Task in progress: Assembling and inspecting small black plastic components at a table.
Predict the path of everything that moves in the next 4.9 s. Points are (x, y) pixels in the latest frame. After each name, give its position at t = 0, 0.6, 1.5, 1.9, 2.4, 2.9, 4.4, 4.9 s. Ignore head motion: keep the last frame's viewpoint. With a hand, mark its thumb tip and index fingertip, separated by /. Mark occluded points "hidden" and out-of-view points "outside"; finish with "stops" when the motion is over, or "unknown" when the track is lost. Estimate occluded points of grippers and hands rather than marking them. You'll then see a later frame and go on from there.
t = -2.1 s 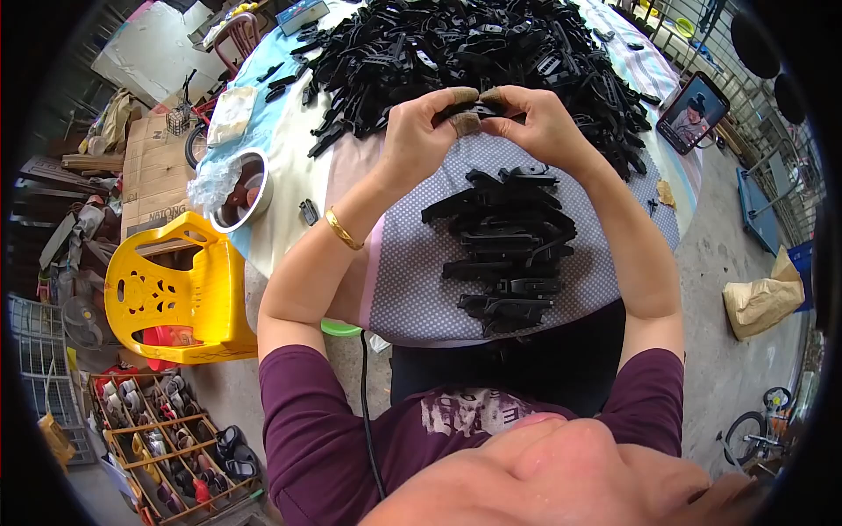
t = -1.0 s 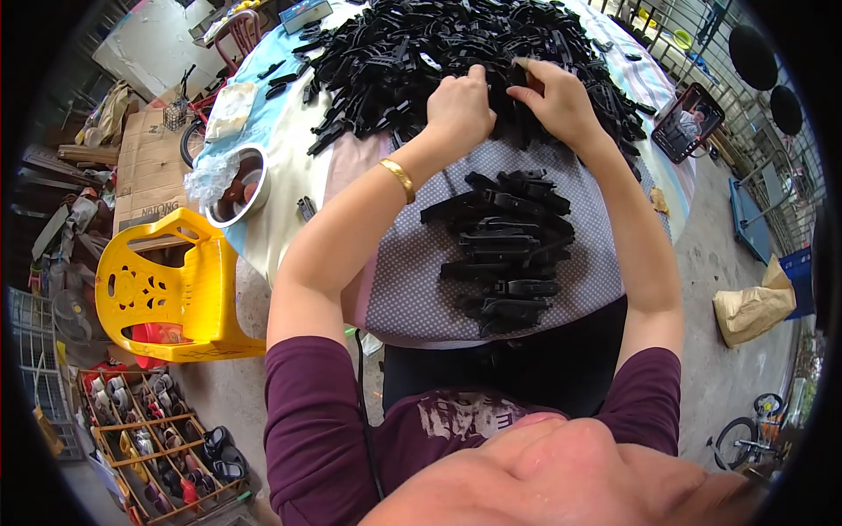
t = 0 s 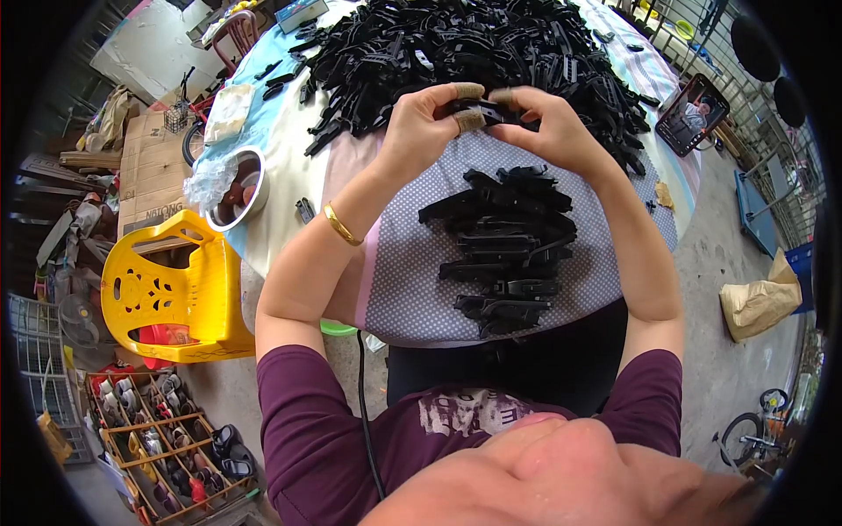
black plastic clip: (482, 112) (480, 109) (460, 141) (442, 123) (462, 125) (473, 146) (458, 127) (473, 135)
left hand: (477, 118)/(478, 92) (473, 111)/(475, 94) (453, 133)/(457, 123) (418, 107)/(434, 109) (446, 127)/(453, 113) (473, 160)/(475, 130) (449, 121)/(460, 101) (454, 129)/(468, 119)
right hand: (492, 128)/(498, 83) (521, 89)/(520, 87) (474, 118)/(474, 110) (468, 69)/(456, 42) (460, 134)/(454, 98) (483, 106)/(478, 107) (458, 146)/(454, 115) (475, 124)/(465, 107)

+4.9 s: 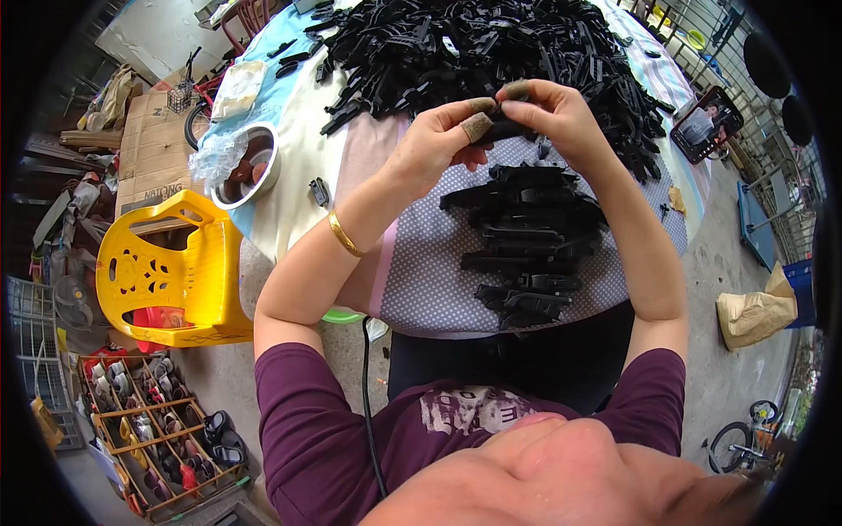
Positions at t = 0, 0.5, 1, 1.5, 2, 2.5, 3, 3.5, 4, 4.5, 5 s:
batch of assembled black plastic clips: (525, 243) (525, 243) (525, 243) (525, 243) (533, 244) (572, 302) hidden hidden hidden hidden hidden
small bunch of black plastic clips: hidden hidden hidden hidden hidden (556, 199) (558, 201) (606, 273) (620, 301) hidden hidden
black plastic clip: (500, 125) (480, 120) (497, 118) (506, 132) hidden hidden hidden hidden hidden hidden hidden
left hand: (481, 118)/(494, 109) (493, 137)/(500, 108) (490, 127)/(494, 98) (485, 137)/(492, 93) (502, 175)/(508, 139) (557, 343)/(582, 267) (595, 276)/(616, 217) (599, 297)/(609, 227) (592, 348)/(613, 331) (583, 269)/(603, 247) outside/(363, 11)
right hand: (503, 114)/(493, 97) (499, 115)/(494, 92) (508, 127)/(490, 76) (509, 153)/(493, 111) (551, 197)/(536, 138) (578, 347)/(590, 263) (621, 338)/(629, 331) (641, 141)/(662, 115) (582, 98)/(601, 71) (537, 96)/(561, 69) (473, 152)/(492, 99)

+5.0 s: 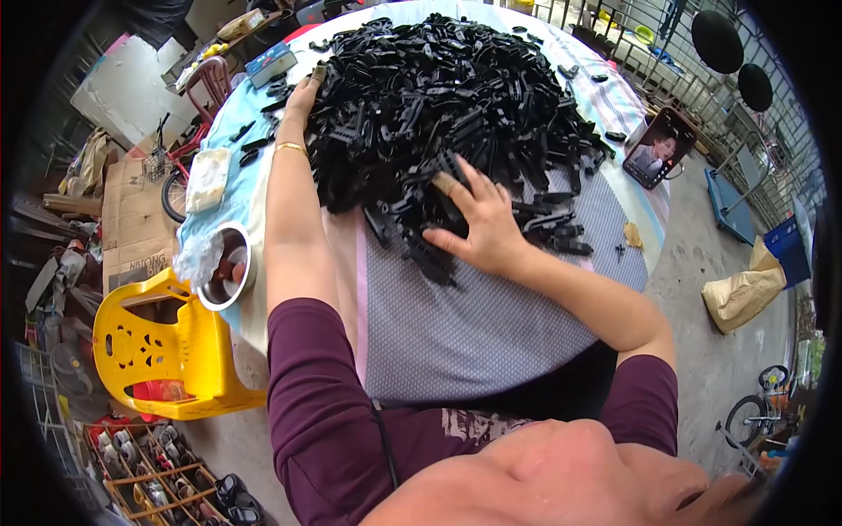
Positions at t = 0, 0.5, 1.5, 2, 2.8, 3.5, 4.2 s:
large heap of black plastic parts: (434, 125) (448, 129) (486, 171) (465, 184) (453, 212) stops
black plastic clip: hidden hidden hidden hidden (485, 203) (488, 248) (514, 273)
left hand: (316, 71)/(318, 82) (418, 48)/(425, 45) (539, 288)/(558, 260) (570, 263)/(574, 247) (485, 221)/(465, 180) (479, 254)/(488, 221) (500, 273)/(512, 234)
right hand: (428, 236)/(441, 178) (420, 261)/(416, 204) (652, 216)/(652, 208) (641, 233)/(639, 220) (507, 199)/(497, 174) (503, 245)/(497, 225) (513, 284)/(510, 239)

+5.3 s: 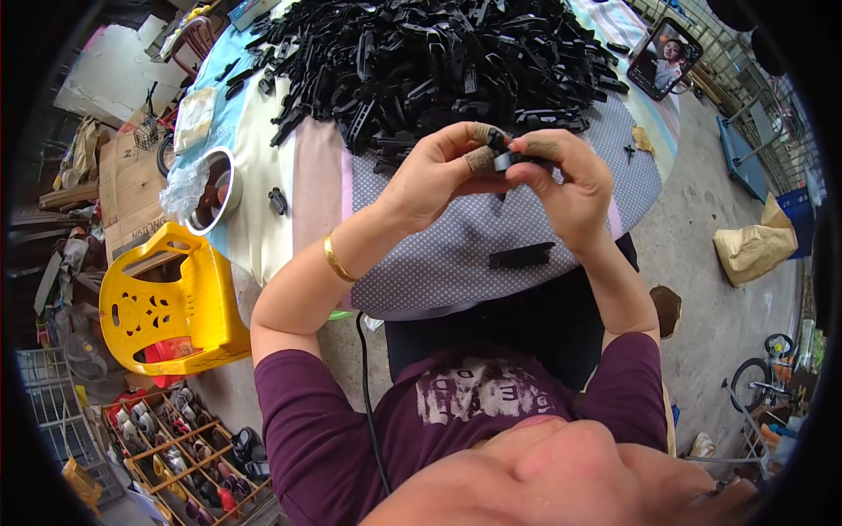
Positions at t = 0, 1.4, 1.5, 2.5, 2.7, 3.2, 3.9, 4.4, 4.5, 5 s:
black plastic clip: (516, 158) (514, 177) (516, 176) (494, 243) stops
black plastic clip: hidden hidden hidden (517, 167) (523, 167) (514, 183) (520, 186) (521, 223) (526, 246) (530, 219)
left hand: (489, 149)/(503, 137) (497, 192)/(518, 145) (501, 197)/(521, 144) (453, 183)/(462, 168) (462, 157)/(471, 134) (490, 154)/(493, 153) (509, 198)/(520, 159) (511, 236)/(527, 210) (510, 241)/(527, 222) (450, 182)/(469, 165)
right hand: (507, 174)/(518, 146) (530, 200)/(528, 165) (531, 202)/(529, 168) (517, 180)/(503, 141) (528, 181)/(515, 144) (514, 201)/(531, 185) (523, 209)/(531, 169) (549, 216)/(549, 187) (553, 184)/(550, 155) (549, 172)/(545, 143)

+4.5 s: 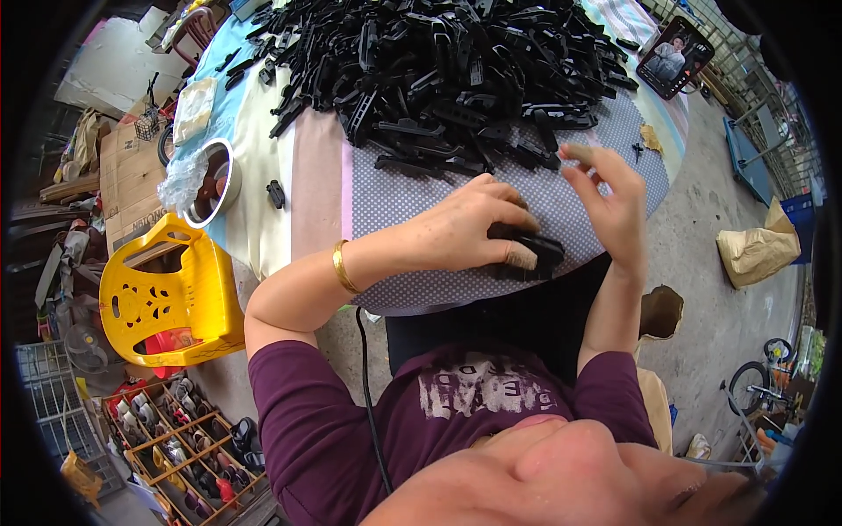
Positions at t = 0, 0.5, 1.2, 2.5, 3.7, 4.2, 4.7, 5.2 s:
black plastic clip: (529, 243) (534, 216) hidden hidden hidden hidden hidden hidden
black plastic clip: hidden (561, 160) (525, 186) (511, 218) (503, 221) stops
black plastic clip: hidden hidden hidden (447, 133) (501, 161) (523, 188) (512, 194) (502, 200)
left hand: (513, 238)/(531, 219) (453, 176)/(472, 160) (507, 164)/(523, 164) (459, 155)/(449, 110) (505, 170)/(509, 147) (500, 198)/(521, 162) (435, 155)/(443, 145) (459, 114)/(469, 107)
right hand: (558, 181)/(556, 151) (555, 169)/(551, 139) (522, 197)/(528, 168) (531, 219)/(524, 199) (527, 183)/(529, 163) (531, 206)/(531, 179) (489, 163)/(493, 142) (514, 130)/(515, 113)

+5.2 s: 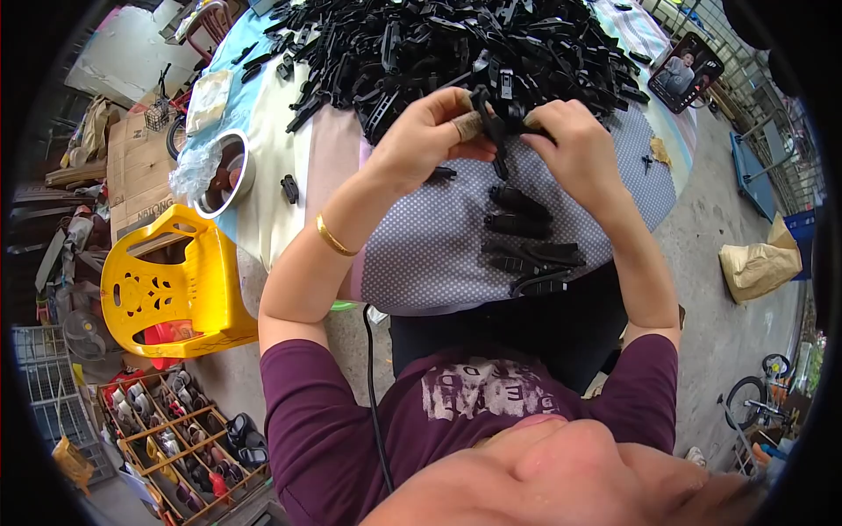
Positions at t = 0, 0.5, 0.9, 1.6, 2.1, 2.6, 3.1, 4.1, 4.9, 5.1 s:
black plastic clip: (491, 126) (504, 141) (510, 137) (538, 183) (540, 204) hidden hidden hidden hidden hidden
black plastic clip: hidden hidden hidden hidden (492, 131) (516, 161) (539, 184) (529, 191) stops
black plastic clip: hidden hidden hidden hidden hidden hidden hidden (466, 148) (498, 121) (501, 126)
left hand: (480, 119)/(489, 112) (491, 147)/(511, 123) (511, 155)/(513, 124) (503, 167)/(525, 144) (487, 119)/(501, 106) (503, 142)/(513, 145) (518, 196)/(530, 161) (431, 158)/(447, 140) (474, 138)/(490, 120) (481, 134)/(495, 121)
right hand: (531, 137)/(533, 120) (522, 136)/(517, 137) (523, 149)/(540, 128) (550, 197)/(556, 179) (561, 152)/(562, 133) (534, 177)/(529, 156) (544, 203)/(551, 160) (486, 158)/(487, 133) (492, 132)/(486, 108) (490, 140)/(481, 108)

